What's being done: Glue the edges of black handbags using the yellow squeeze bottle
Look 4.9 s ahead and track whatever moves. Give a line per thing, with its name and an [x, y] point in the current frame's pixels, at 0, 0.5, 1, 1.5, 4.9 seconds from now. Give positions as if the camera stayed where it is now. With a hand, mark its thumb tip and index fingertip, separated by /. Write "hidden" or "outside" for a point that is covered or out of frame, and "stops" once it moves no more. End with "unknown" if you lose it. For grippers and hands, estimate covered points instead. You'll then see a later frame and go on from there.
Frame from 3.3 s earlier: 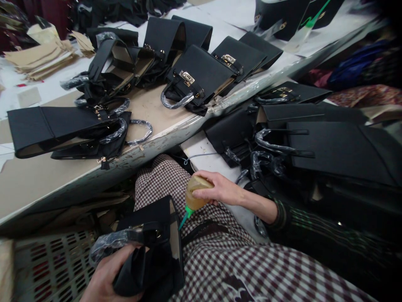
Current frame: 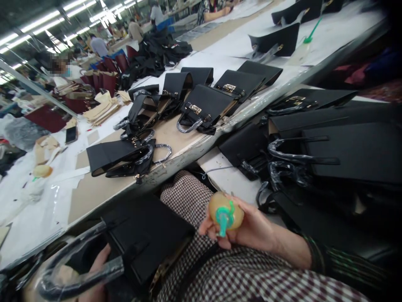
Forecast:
yellow squeeze bottle with green nozzle: [225, 213] [212, 271] [188, 210] [193, 203] [189, 208]
black handbag with gold clasp: hidden [157, 258] [155, 249] [166, 244] [156, 255]
right hand: [224, 195]/[209, 217] [210, 236]/[192, 257] [187, 194]/[177, 201] [192, 186]/[183, 192] [186, 226]/[178, 186]

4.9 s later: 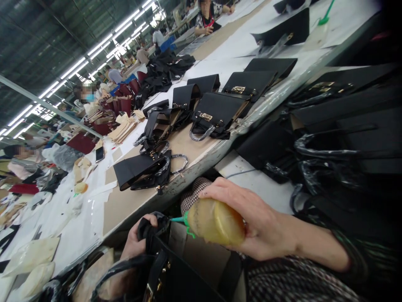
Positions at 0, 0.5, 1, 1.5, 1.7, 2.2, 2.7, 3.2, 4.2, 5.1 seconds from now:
yellow squeeze bottle with green nozzle: [214, 221] [231, 195] [227, 194] [230, 199] [227, 197] [233, 196] [232, 198] [239, 205] [246, 204] [252, 219]
black handbag with gold clasp: [185, 270] [201, 250] [201, 251] [203, 253] [204, 253] [205, 255] [204, 256] [205, 258] [205, 259] [204, 262]
left hand: [160, 237]/[154, 228] [180, 221]/[183, 210] [181, 220]/[185, 210] [183, 220]/[186, 211] [182, 221]/[186, 210] [184, 221]/[188, 211] [185, 222]/[189, 212] [186, 223]/[189, 213] stops
right hand: [213, 240]/[200, 201] [227, 206]/[221, 179] [223, 206]/[217, 181] [227, 210]/[222, 185] [224, 210]/[219, 183] [230, 208]/[223, 182] [228, 212]/[223, 185] [233, 217]/[227, 192] [241, 219]/[235, 191] [250, 233]/[237, 205]

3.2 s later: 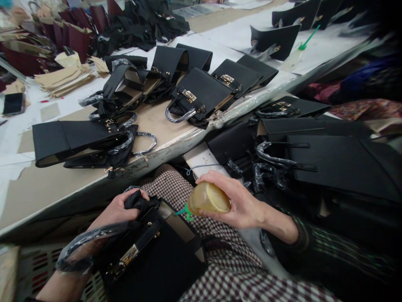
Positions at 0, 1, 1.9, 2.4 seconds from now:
yellow squeeze bottle with green nozzle: [207, 200] [215, 201] [217, 217] [218, 211]
black handbag with gold clasp: [154, 253] [154, 254] [152, 258] [149, 262]
right hand: [198, 214]/[197, 185] [206, 216]/[206, 185] [211, 231]/[204, 201] [211, 220]/[208, 199]

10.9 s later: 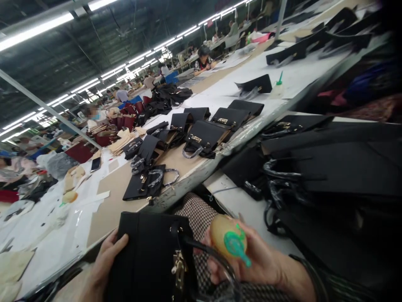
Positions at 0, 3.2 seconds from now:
yellow squeeze bottle with green nozzle: [229, 237] [208, 209]
black handbag with gold clasp: [151, 258] [187, 256]
left hand: [134, 233]/[131, 222] [187, 256]/[184, 231]
right hand: [226, 216]/[209, 241] [209, 197]/[198, 218]

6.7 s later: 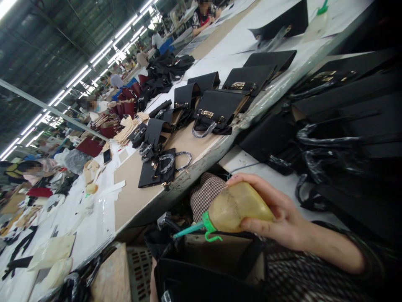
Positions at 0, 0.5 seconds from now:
yellow squeeze bottle with green nozzle: [237, 209] [242, 228]
right hand: [240, 225]/[232, 187] [249, 248]/[238, 206]

